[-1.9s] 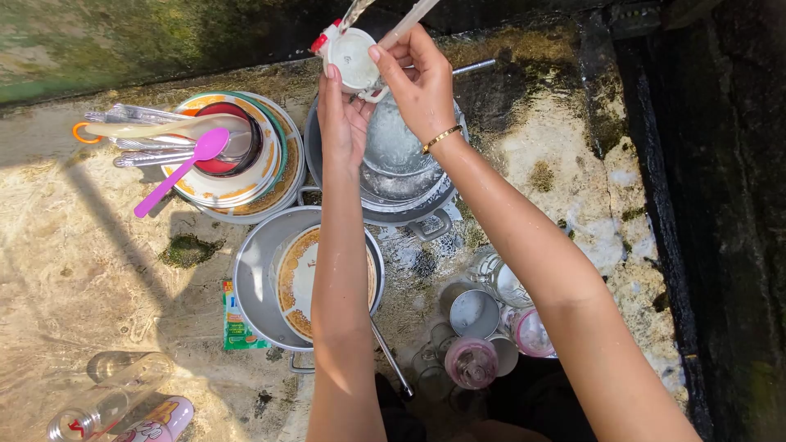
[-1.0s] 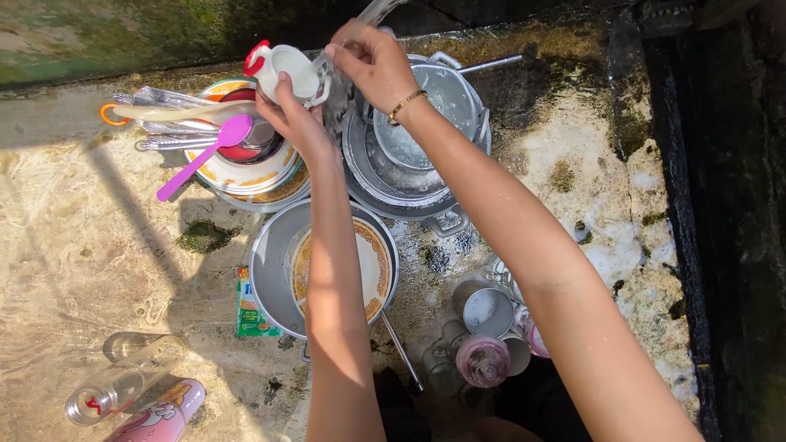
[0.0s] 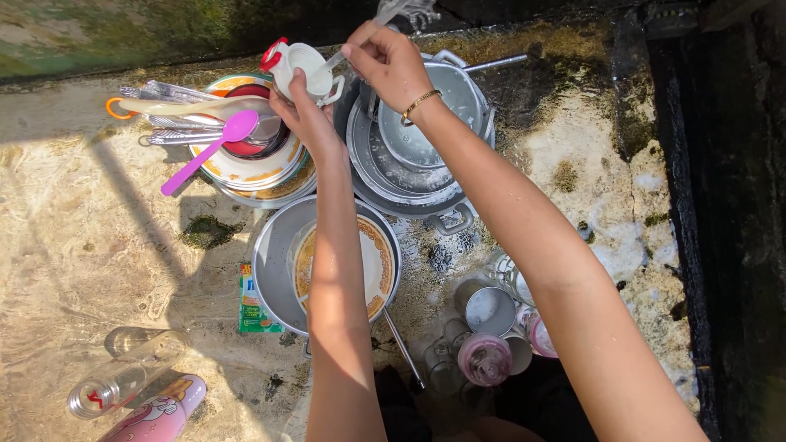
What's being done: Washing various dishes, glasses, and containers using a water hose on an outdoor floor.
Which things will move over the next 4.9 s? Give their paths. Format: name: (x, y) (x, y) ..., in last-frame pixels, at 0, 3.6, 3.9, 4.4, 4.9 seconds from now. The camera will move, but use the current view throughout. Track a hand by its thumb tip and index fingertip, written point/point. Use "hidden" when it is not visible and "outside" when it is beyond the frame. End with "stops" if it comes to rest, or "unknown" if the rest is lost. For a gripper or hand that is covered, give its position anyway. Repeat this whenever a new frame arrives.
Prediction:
white bottle lid with red trim and straw: (302, 71) outside outside outside outside
left hand: (293, 75)/(277, 73) outside outside outside outside
right hand: (345, 48)/(351, 55) (134, 428)/(114, 437) outside (141, 414)/(127, 420) (235, 328)/(224, 331)

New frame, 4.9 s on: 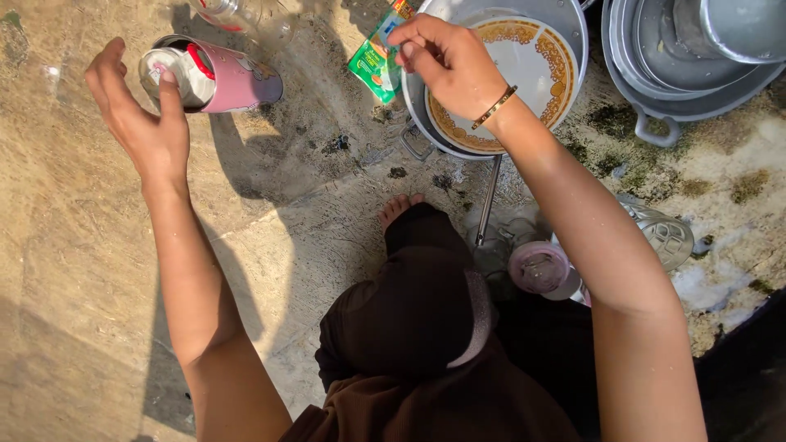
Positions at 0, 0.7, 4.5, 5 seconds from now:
large clear glass mug: (661, 238) (644, 245) outside outside
left hand: (175, 91)/(132, 46) (549, 205)/(563, 199) outside outside
right hand: (411, 49)/(396, 44) (632, 213)/(639, 208) outside unknown

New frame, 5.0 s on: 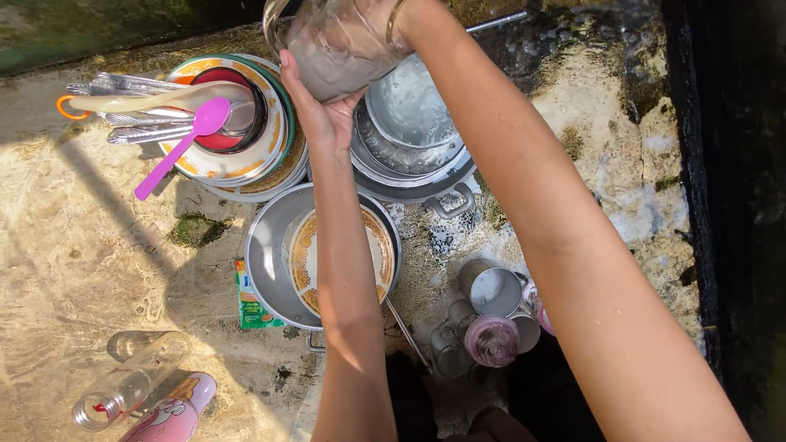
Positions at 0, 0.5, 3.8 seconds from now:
large clear glass mug: (336, 47) (342, 45) (410, 45)
left hand: (282, 64)/(308, 41) (284, 50)/(277, 27) (384, 21)/outside

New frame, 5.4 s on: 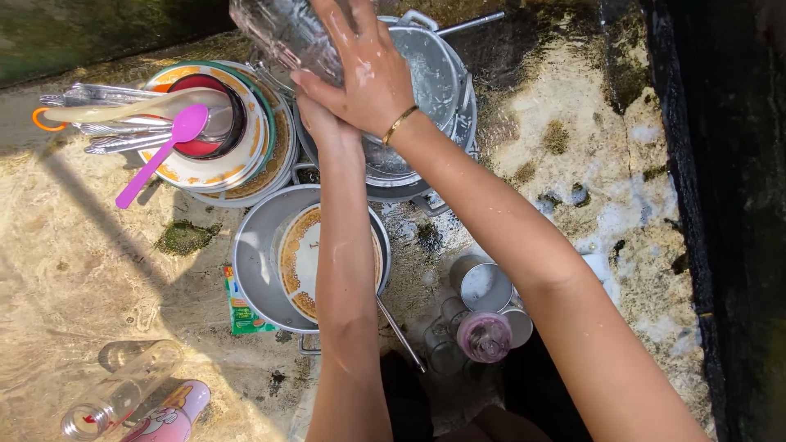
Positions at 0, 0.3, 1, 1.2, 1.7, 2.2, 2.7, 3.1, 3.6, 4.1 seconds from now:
large clear glass mug: (289, 34) (332, 62) (339, 64) (355, 66) (331, 63) (357, 82) (384, 135) (323, 129) (120, 242) (143, 302)
stainless steel mug: (481, 285) (481, 285) (481, 285) (481, 285) (481, 285) (481, 285) (479, 268) (479, 250) (298, 82) (295, 43)
left hand: (297, 71)/(316, 44) (302, 61)/(325, 38) (284, 41)/(283, 25) (277, 35)/(293, 21) (264, 38)/(277, 28) (290, 37)/(283, 37) (321, 80)/(312, 73) (250, 103)/(267, 113) (97, 275)/(109, 241) (147, 331)/(151, 310)

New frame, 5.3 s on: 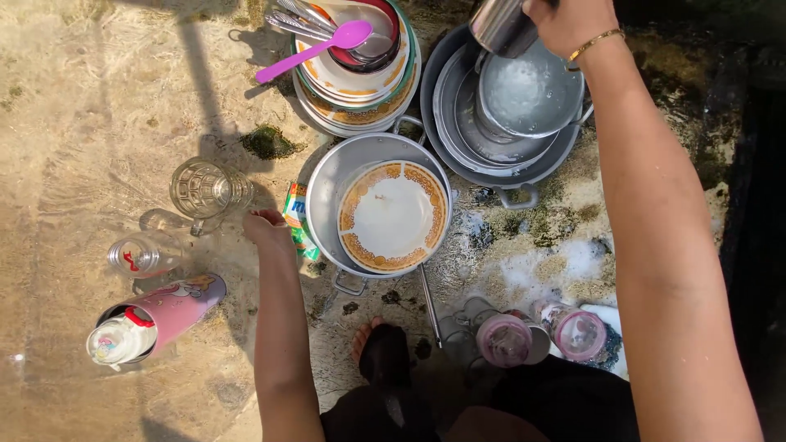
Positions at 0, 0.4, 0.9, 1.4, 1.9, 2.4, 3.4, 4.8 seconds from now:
stainless steel mug: (507, 6) (507, 7) outside outside outside outside outside outside
left hand: (247, 213)/(253, 219) (373, 78)/(367, 66) outside (481, 13)/(511, 8) (466, 17)/(492, 3) (450, 27)/(481, 6) (562, 5)/outside (443, 18)/(474, 9)

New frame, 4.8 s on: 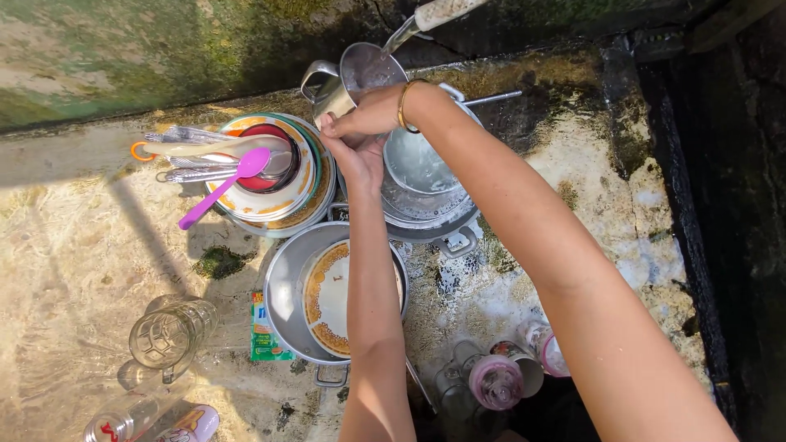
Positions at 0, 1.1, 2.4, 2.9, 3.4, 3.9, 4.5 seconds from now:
stainless steel mug: (360, 83) (378, 98) (369, 120) (373, 104) (375, 110) (362, 104) (364, 83)
left hand: (316, 124)/(344, 103) (336, 114)/(361, 99) (334, 126)/(353, 109) (320, 120)/(381, 100) (327, 124)/(351, 103) (328, 112)/(355, 86) (349, 101)/(350, 86)
right hand: (321, 129)/(349, 118) (353, 126)/(358, 118) (352, 140)/(355, 130) (356, 51)/(383, 75) (358, 71)/(371, 84) (351, 120)/(347, 60) (392, 39)/(388, 43)

